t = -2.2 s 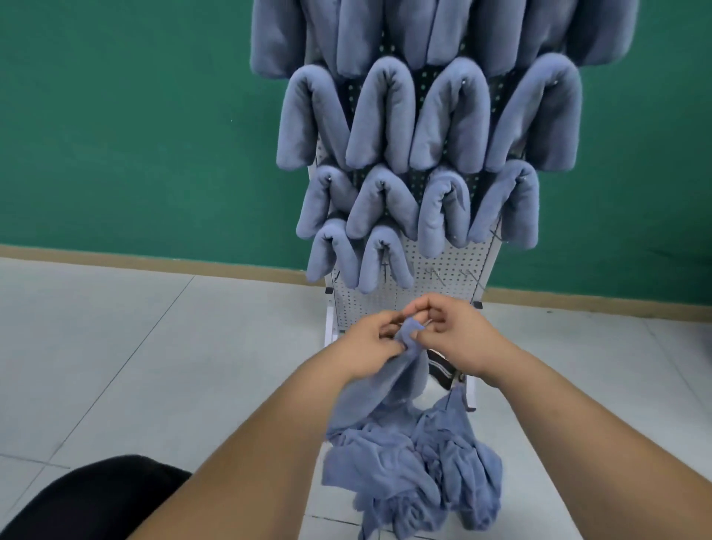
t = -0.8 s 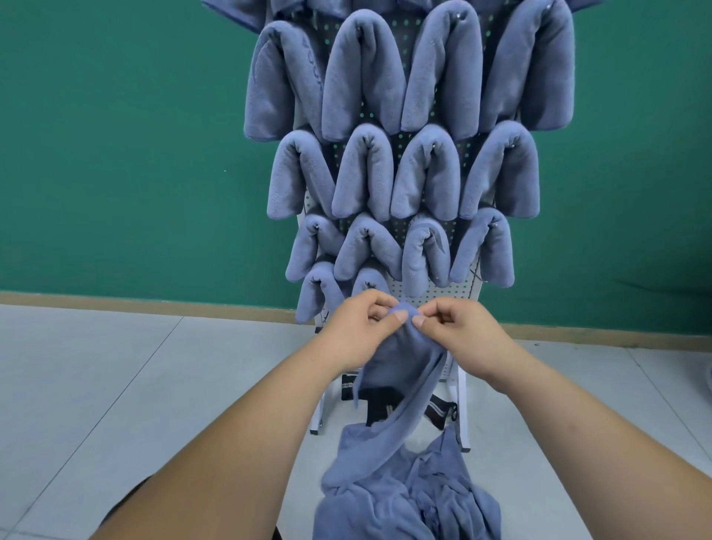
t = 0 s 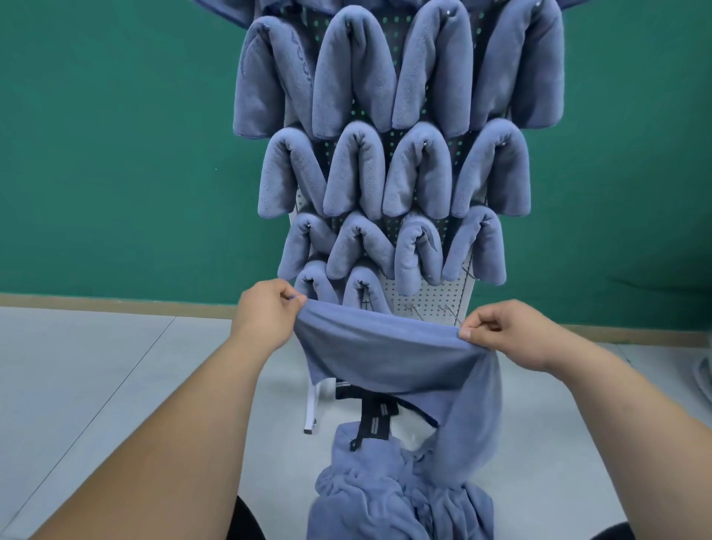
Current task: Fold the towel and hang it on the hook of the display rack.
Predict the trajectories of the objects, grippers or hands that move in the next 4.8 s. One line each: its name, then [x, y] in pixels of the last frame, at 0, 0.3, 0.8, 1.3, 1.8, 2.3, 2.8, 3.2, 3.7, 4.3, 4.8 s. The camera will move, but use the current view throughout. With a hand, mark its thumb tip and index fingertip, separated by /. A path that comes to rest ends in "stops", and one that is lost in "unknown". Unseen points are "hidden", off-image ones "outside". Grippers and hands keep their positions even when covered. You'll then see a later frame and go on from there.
blue towel with printed logo: [412, 367] [433, 392] [386, 375] [380, 338] [418, 395] [384, 394] [413, 407] [400, 386] [396, 350] [398, 370] [404, 350]
left hand: [301, 298]/[298, 305] [388, 331]/[390, 317] [359, 310]/[356, 315] [301, 301]/[299, 312] [358, 318]/[361, 306] [406, 324]/[409, 313] [405, 331]/[404, 321] [361, 302]/[360, 304] [329, 309]/[326, 311] [301, 320]/[304, 323] [314, 299]/[311, 307]
right hand: [460, 336]/[466, 342] [423, 331]/[429, 339] [442, 335]/[451, 339] [479, 320]/[486, 325] [441, 336]/[428, 322] [415, 331]/[422, 327] [418, 338]/[423, 342] [441, 347]/[446, 340] [486, 321]/[492, 324] [467, 316]/[476, 325] [490, 295]/[499, 300]

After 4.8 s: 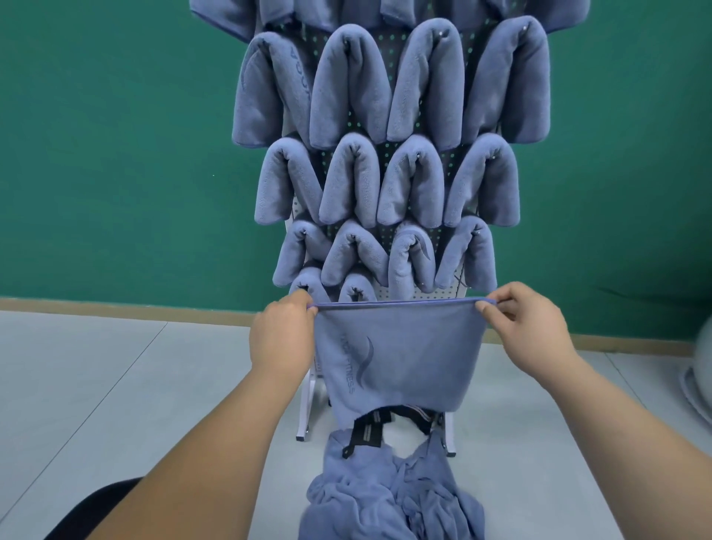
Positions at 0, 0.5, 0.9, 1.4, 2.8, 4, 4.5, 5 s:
blue towel with printed logo: [397, 356] [409, 368] [400, 389] [398, 400] [395, 382] [394, 344] [411, 365] [411, 352]
left hand: [308, 305]/[306, 313] [333, 306]/[328, 320] [394, 335]/[393, 337] [383, 349]/[402, 336] [347, 342]/[353, 328] [313, 297]/[315, 305] [328, 339]/[315, 320] [347, 353]/[346, 324]
right hand: [481, 303]/[490, 308] [481, 299]/[479, 309] [410, 330]/[409, 329] [403, 348]/[396, 330] [428, 346]/[432, 344] [458, 353]/[478, 356] [482, 339]/[489, 310] [475, 356]/[472, 326]

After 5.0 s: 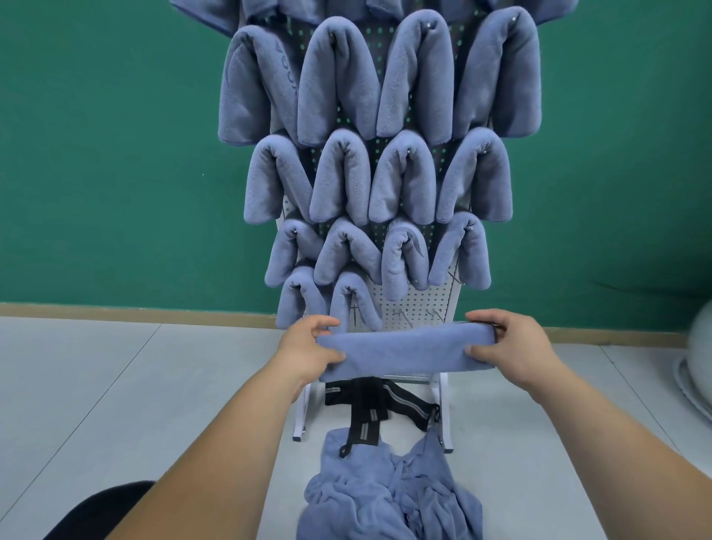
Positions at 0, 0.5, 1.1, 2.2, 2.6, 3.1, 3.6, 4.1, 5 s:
blue towel with printed logo: [405, 351] [408, 346] [414, 369] [407, 325] [419, 340] [409, 319] [411, 280] [408, 269] [407, 276]
left hand: [340, 352]/[339, 324] [331, 330]/[325, 345] [350, 357]/[333, 360] [403, 345]/[397, 324] [417, 328]/[408, 285] [399, 302]/[397, 268] [408, 283]/[393, 254] [389, 278]/[384, 262] [392, 277]/[391, 271]
right hand: [469, 353]/[466, 323] [479, 321]/[480, 320] [472, 352]/[481, 352] [420, 323]/[421, 307] [423, 299]/[407, 280] [419, 315]/[415, 282] [426, 275]/[416, 258] [426, 270]/[422, 250] [420, 276]/[417, 275]

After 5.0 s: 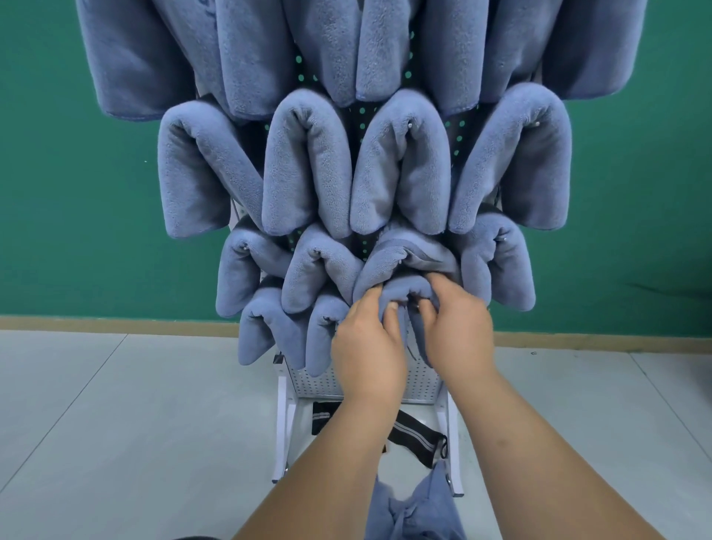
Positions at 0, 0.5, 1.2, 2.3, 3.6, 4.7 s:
blue towel with printed logo: [407, 303] [404, 323] stops
blue towel: hidden hidden outside outside [395, 502] [389, 476]
left hand: [387, 303]/[386, 294] [382, 381]/[373, 376] outside [326, 474]/[336, 485] [369, 375]/[366, 386] [326, 347]/[333, 357]
right hand: [426, 300]/[422, 299] [415, 372]/[430, 332] outside outside/[350, 516] [400, 424]/[410, 415] [432, 393]/[442, 406]

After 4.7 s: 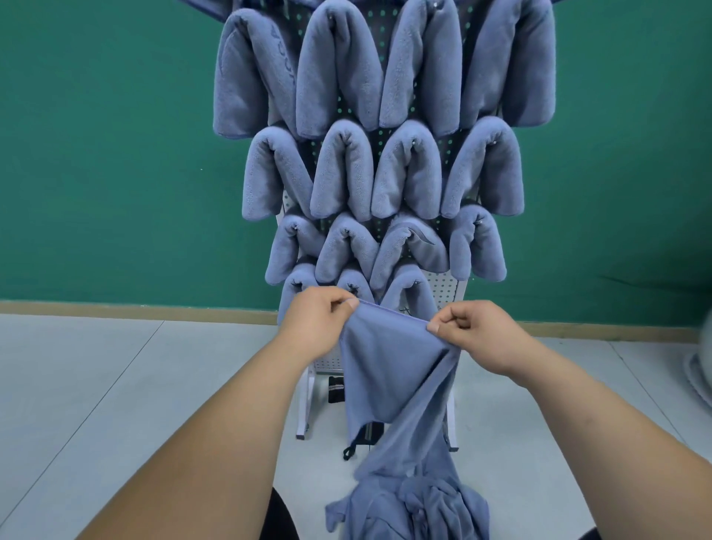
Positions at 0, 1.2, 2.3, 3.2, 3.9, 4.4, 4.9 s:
blue towel: [398, 384] [401, 365] [401, 384] [411, 392] [411, 381] [388, 353] [399, 368]
left hand: [353, 298]/[358, 306] [338, 307]/[336, 314] [395, 323]/[397, 313] [407, 328]/[411, 317] [361, 305]/[358, 305] [317, 296]/[319, 299] [313, 313]/[317, 311]
right hand: [429, 326]/[435, 336] [447, 331]/[453, 336] [433, 340]/[417, 333] [413, 340]/[410, 331] [439, 347]/[446, 338] [472, 330]/[483, 333] [475, 315]/[471, 313]

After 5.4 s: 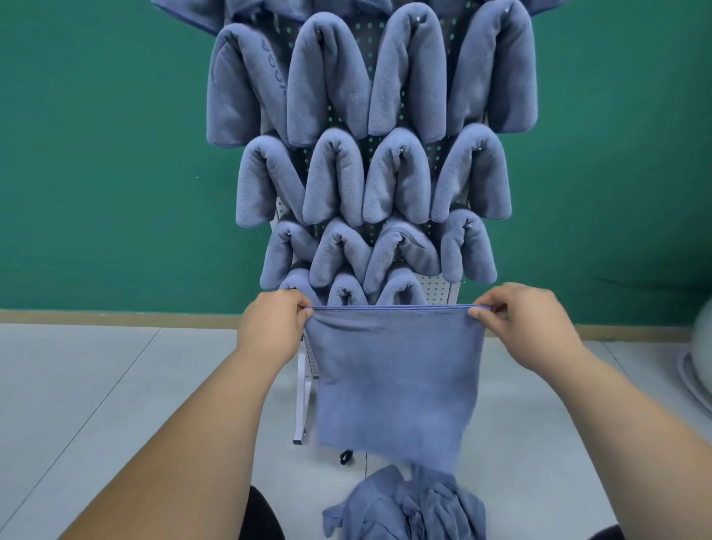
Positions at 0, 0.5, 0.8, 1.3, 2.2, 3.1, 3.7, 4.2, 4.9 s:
blue towel: [397, 384] [400, 328] [401, 376] [393, 374] [404, 383] [400, 385] [406, 394] [386, 349] [393, 328]
left hand: [304, 306]/[308, 311] [310, 275]/[317, 287] [321, 296]/[322, 305] [391, 324]/[388, 325] [387, 330]/[398, 326] [362, 335]/[364, 320] [396, 330]/[405, 324] [345, 280]/[353, 272] [301, 283]/[301, 292]
right hand: [472, 311]/[476, 315] [497, 278]/[491, 289] [474, 295]/[476, 306] [406, 325]/[405, 325] [414, 333]/[412, 328] [439, 343]/[445, 343] [401, 340]/[410, 335] [416, 402]/[444, 387] [466, 317]/[479, 330]

